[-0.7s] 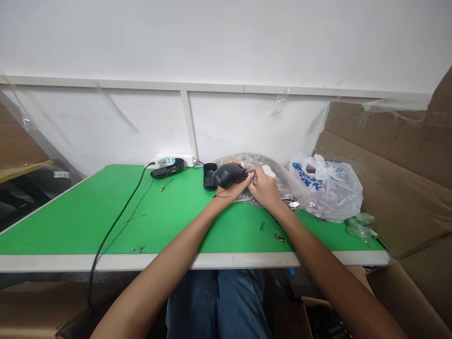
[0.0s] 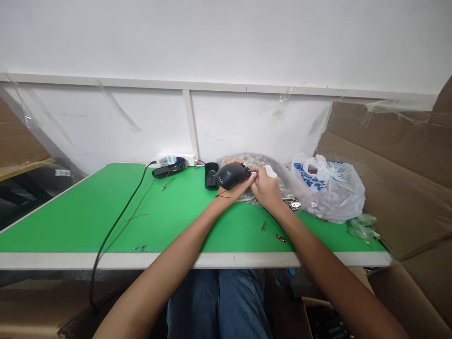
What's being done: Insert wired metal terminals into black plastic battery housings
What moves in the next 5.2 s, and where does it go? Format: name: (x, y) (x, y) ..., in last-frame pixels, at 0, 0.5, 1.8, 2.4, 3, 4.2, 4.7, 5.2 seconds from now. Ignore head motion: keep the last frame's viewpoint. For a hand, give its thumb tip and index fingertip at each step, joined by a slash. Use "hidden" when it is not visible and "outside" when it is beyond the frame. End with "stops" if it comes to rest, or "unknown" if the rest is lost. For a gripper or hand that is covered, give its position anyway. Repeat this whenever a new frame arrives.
black plastic battery housing: (232, 174) (233, 175) (226, 161) (229, 161) (235, 162) stops
thin wire with metal terminal: (227, 195) (228, 195) (248, 167) (246, 168) hidden hidden hidden hidden
left hand: (256, 171)/(242, 163) (256, 172)/(245, 162) (220, 152)/(236, 159) (228, 156)/(241, 165) (237, 161)/(246, 168) (237, 160)/(246, 170) stops
right hand: (254, 179)/(251, 170) (254, 180)/(249, 171) (251, 171)/(252, 165) (247, 175)/(249, 169) (237, 189)/(235, 185) (304, 168)/(304, 163) (310, 174)/(307, 173) (299, 178)/(302, 173)

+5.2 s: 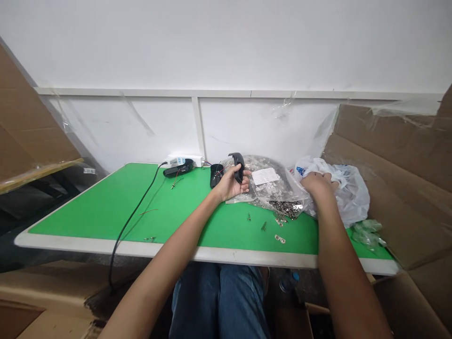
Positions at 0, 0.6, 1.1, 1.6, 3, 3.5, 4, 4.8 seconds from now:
white plastic bag with blue print: (335, 192) (336, 192) (335, 191) (335, 191) (336, 191) (333, 187) (335, 186) (332, 180)
right hand: (304, 181)/(308, 176) (312, 175)/(310, 172) (313, 175)/(314, 174) (308, 180)/(304, 178) (312, 172)/(309, 171) (326, 164)/(324, 161) (327, 161)/(321, 157) (356, 153)/(355, 151)

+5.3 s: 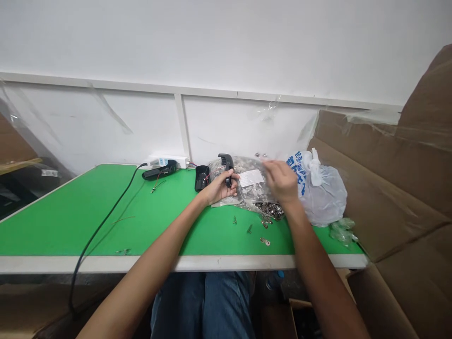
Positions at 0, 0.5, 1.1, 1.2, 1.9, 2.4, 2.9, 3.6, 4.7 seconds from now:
bunch of red wired terminals: (261, 159) (242, 179) (252, 189) stops
black wire with metal terminal: hidden hidden hidden hidden (283, 175) (277, 163) (259, 174) (265, 169) (247, 176)
left hand: (234, 169)/(238, 178) (235, 170)/(238, 178) (240, 175)/(241, 181) (242, 177)/(240, 180) (239, 176)/(241, 180) (237, 176)/(237, 177) (235, 176)/(245, 178) (227, 164)/(242, 172) unknown
right hand: (266, 167)/(261, 165) (242, 180)/(244, 176) (285, 172)/(284, 178) (279, 178)/(282, 183) (287, 176)/(284, 179) (274, 164)/(268, 163) (260, 175)/(257, 175) (267, 174)/(267, 166) (257, 168)/(255, 170)

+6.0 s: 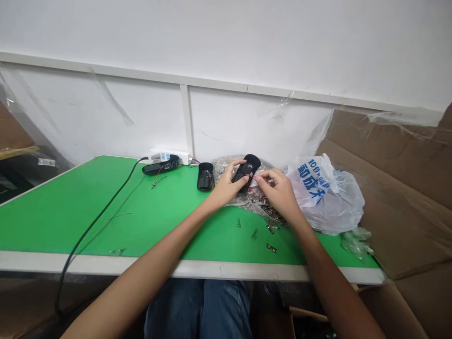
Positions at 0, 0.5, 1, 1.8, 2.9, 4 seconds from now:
black plastic battery housing: (246, 171) (247, 172) (250, 175) (249, 182) (250, 180) (251, 177)
left hand: (251, 178)/(247, 165) (252, 176)/(250, 179) (251, 176)/(248, 180) (254, 183)/(251, 187) (253, 180)/(250, 184) (252, 182)/(252, 171)

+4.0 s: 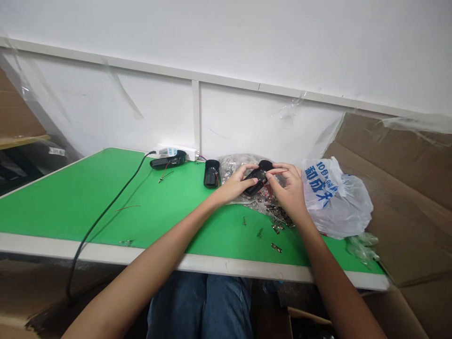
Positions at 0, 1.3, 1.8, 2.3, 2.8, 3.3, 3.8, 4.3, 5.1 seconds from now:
left hand: (260, 180)/(260, 169) (263, 196)/(259, 168) (263, 195)/(259, 167) (260, 194)/(260, 167) (261, 194)/(261, 167) (260, 195)/(256, 169) (259, 196)/(255, 170) (265, 197)/(260, 166) (263, 189)/(264, 166)
right hand: (268, 174)/(267, 174) (265, 180)/(263, 181) (265, 181)/(263, 182) (264, 181)/(262, 183) (263, 181)/(261, 182) (262, 182)/(259, 183) (261, 182)/(258, 184) (264, 178)/(263, 179) (263, 175)/(265, 178)

